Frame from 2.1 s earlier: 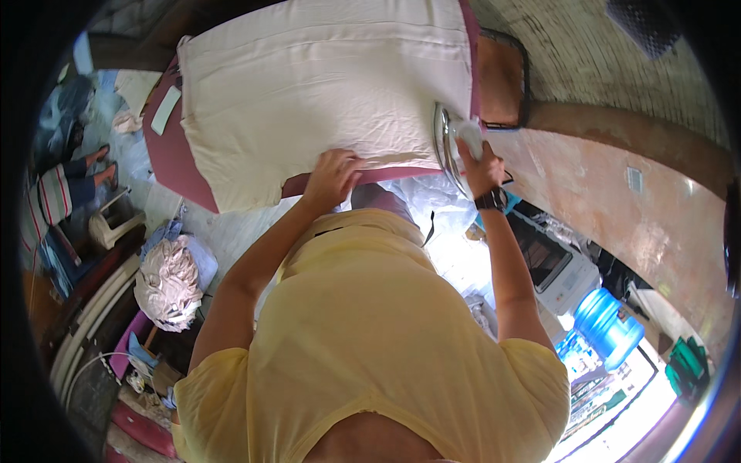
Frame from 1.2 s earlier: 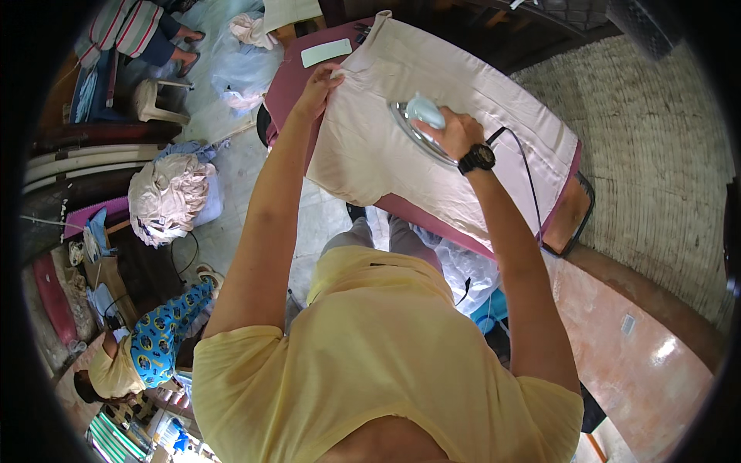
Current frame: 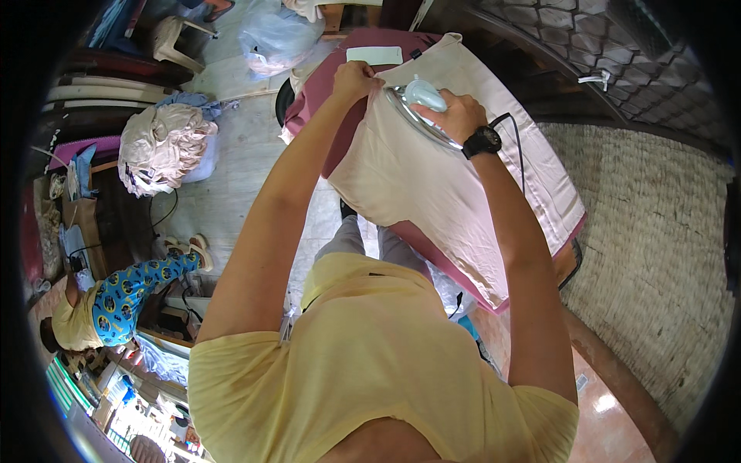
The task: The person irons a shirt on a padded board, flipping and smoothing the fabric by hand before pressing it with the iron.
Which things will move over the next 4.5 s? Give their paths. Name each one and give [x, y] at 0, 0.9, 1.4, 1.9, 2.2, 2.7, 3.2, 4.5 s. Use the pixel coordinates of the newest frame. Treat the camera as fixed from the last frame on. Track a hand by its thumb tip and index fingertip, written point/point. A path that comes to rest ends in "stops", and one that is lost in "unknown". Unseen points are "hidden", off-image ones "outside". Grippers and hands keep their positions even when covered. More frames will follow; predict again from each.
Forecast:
white clothes iron: [426, 113] [394, 97] [379, 109] [373, 112] [438, 173] [518, 268] [412, 162] [481, 258]
pale pink shirt: [446, 174] [445, 177] [442, 169] [446, 170] [457, 171] [461, 179] [458, 172] [464, 188]
left hand: [375, 82]/[367, 76] [362, 121]/[353, 122] [351, 137]/[337, 136] [350, 137]/[339, 134] [348, 120]/[335, 119] [358, 100]/[345, 102] [350, 105]/[338, 106] [377, 207]/[380, 212]
right hand: [413, 108]/[440, 100] [376, 92]/[404, 79] [356, 113]/[386, 96] [352, 115]/[382, 99] [424, 170]/[448, 159] [519, 265]/[529, 264] [396, 154]/[420, 143] [471, 266]/[484, 256]

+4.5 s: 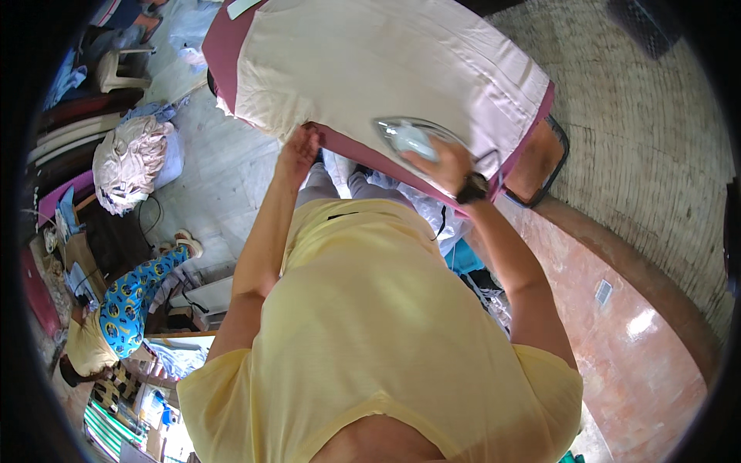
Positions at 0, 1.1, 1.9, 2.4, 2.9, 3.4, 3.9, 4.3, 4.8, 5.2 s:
white clothes iron: [419, 144] [392, 152] [501, 166] [491, 178] [482, 187] [496, 172] [375, 129] [354, 127] [384, 136] [366, 107]
pale pink shirt: [388, 81] [391, 79] [389, 91] [392, 94] [389, 94] [391, 87] [391, 73] [386, 61] [385, 76] [397, 68]
left hand: [296, 126]/[304, 131] [315, 112]/[314, 117] [356, 132]/[348, 137] [355, 133]/[349, 138] [356, 133]/[348, 139] [335, 119]/[337, 118] [295, 114]/[295, 118] [296, 114]/[293, 119] [310, 114]/[301, 120] [291, 122]/[288, 132]
right hand: [407, 154]/[425, 143] [386, 149]/[394, 157] [496, 171]/[500, 175] [488, 188]/[494, 191] [481, 201]/[487, 202] [496, 176]/[501, 181] [362, 144]/[379, 128] [338, 146]/[357, 129] [369, 152]/[387, 135] [344, 117]/[366, 114]

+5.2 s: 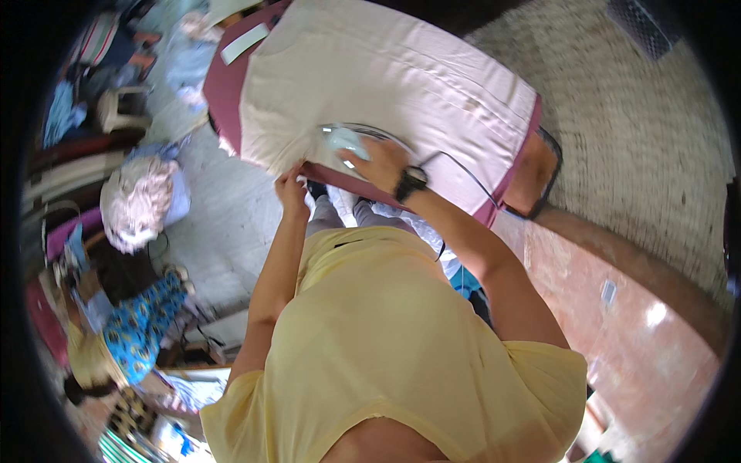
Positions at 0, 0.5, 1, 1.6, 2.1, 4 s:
white clothes iron: [362, 145] [483, 183] [496, 194] [500, 182] [477, 181] [536, 180]
pale pink shirt: [388, 98] [389, 100] [389, 97] [391, 103] [386, 104] [563, 191]
left hand: [294, 163]/[291, 172] [415, 156]/[430, 141] [423, 171]/[440, 150] [423, 169]/[441, 149] [380, 191]/[389, 179] outside
right hand: [343, 157]/[363, 151] [487, 172]/[495, 172] [512, 178]/[511, 186] [512, 167]/[499, 180] [469, 178]/[480, 174] [564, 168]/[552, 171]

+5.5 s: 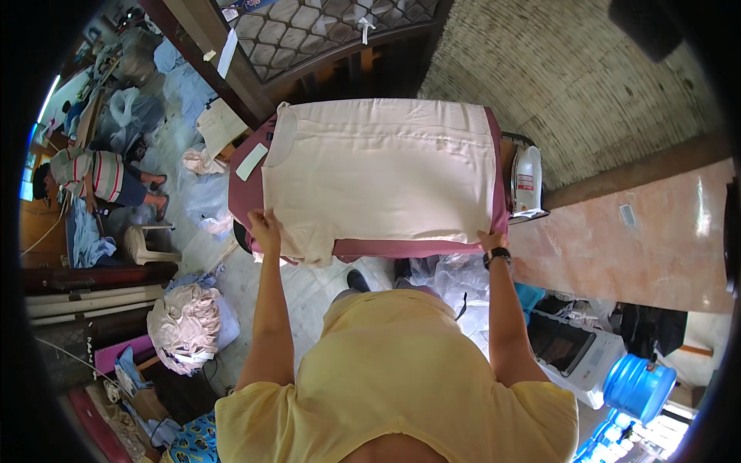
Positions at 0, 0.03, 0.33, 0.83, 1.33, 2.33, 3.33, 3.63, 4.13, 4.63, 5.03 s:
white clothes iron: [527, 182] [527, 182] [527, 182] [527, 182] [527, 182] [527, 182] [527, 182] [527, 182] [525, 175] [482, 162] [484, 145]
pale pink shirt: [380, 174] [380, 172] [386, 188] [374, 202] [387, 189] [386, 189] [405, 187] [416, 184] [409, 188] [388, 188] [389, 181]
left hand: [269, 209]/[264, 212] [269, 209]/[265, 211] [282, 259]/[280, 261] [268, 281]/[259, 279] [348, 125]/[359, 114] [335, 116]/[331, 114] [468, 126]/[468, 120] [473, 136]/[473, 130] [471, 138]/[480, 133] [458, 116]/[469, 113] [440, 137]/[446, 124]
right hand: [482, 231]/[488, 233] [487, 231]/[491, 233] [508, 268]/[508, 269] [494, 270]/[500, 264] [469, 146]/[474, 140] [471, 131]/[476, 129] [478, 214]/[487, 216] [496, 209]/[508, 206] [526, 158]/[532, 160] [481, 151]/[494, 162] [481, 130]/[494, 140]

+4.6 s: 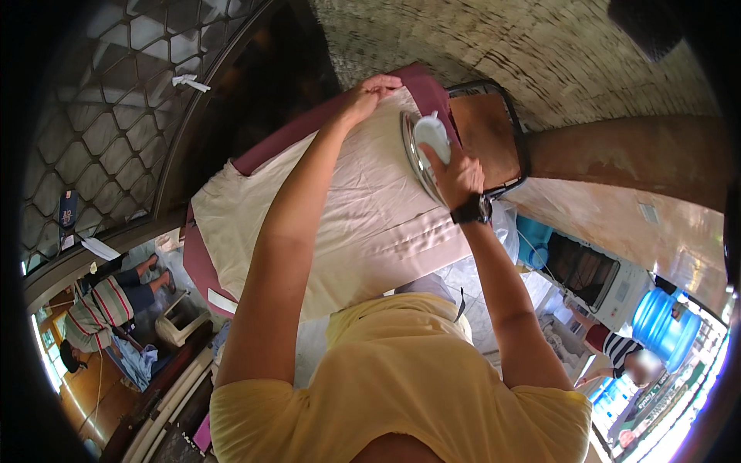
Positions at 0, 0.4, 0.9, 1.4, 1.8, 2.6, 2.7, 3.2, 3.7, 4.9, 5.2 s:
white clothes iron: [431, 156] [427, 124] [361, 133] [298, 154] [275, 160] [391, 106] [358, 124] [349, 137] [502, 135] [501, 154] [501, 154]
pale pink shirt: [338, 214] [333, 213] [334, 217] [335, 213] [339, 214] [345, 211] [346, 212] [342, 214] [338, 210] [322, 215] [328, 219]
left hand: [381, 90]/[394, 79] [366, 138]/[365, 119] [269, 159]/[264, 154] [252, 169]/[240, 168] [247, 167]/[243, 164] [241, 167]/[241, 163] [241, 168]/[241, 164] [233, 173]/[234, 167] [329, 118]/[334, 112] [345, 107]/[345, 100] [313, 96]/[311, 84]
right hand: [423, 148]/[448, 148] [413, 113]/[440, 108] [354, 144]/[360, 112] [289, 167]/[299, 137] [266, 169]/[281, 141] [392, 94]/[400, 96] [358, 112]/[368, 114] [355, 130]/[362, 130] [495, 114]/[517, 120] [351, 144]/[350, 121] [351, 144]/[348, 123]

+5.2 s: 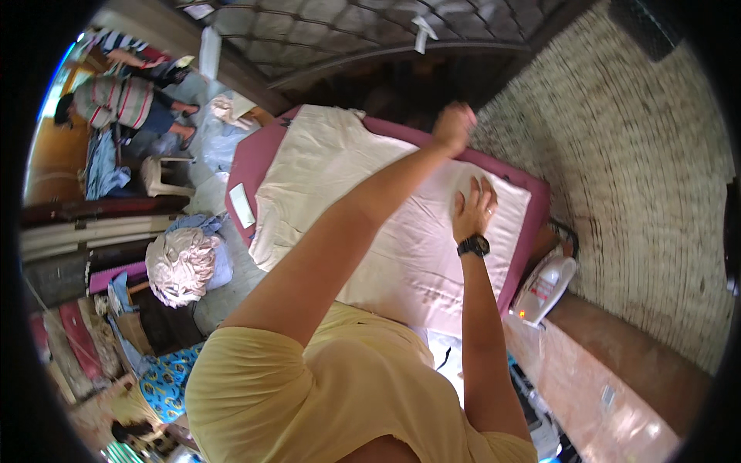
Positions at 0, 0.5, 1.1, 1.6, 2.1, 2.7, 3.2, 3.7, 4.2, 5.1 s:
white clothes iron: [543, 288] [543, 288] [543, 288] [546, 287] [501, 261] [478, 194] [388, 154] [377, 198] [291, 169] [311, 196]
pale pink shirt: [388, 226] [400, 230] [398, 228] [400, 232] [401, 235] [392, 225] [379, 221] [370, 221] [360, 220] [348, 227]
left hand: [464, 133]/[471, 124] [465, 161]/[467, 158] [463, 146]/[466, 144] [493, 184]/[501, 180] [511, 185]/[520, 185] [360, 131]/[360, 125] [281, 145]/[272, 140] [287, 147]/[281, 137] [275, 172]/[268, 168] [270, 182]/[265, 181]
right hand: [461, 193]/[473, 178] [479, 181]/[481, 176] [481, 182]/[481, 180] [557, 272]/[562, 282] [499, 253]/[519, 257] [466, 197]/[487, 184] [372, 154]/[395, 139] [363, 203]/[386, 180] [276, 168]/[304, 150] [305, 199]/[323, 179]

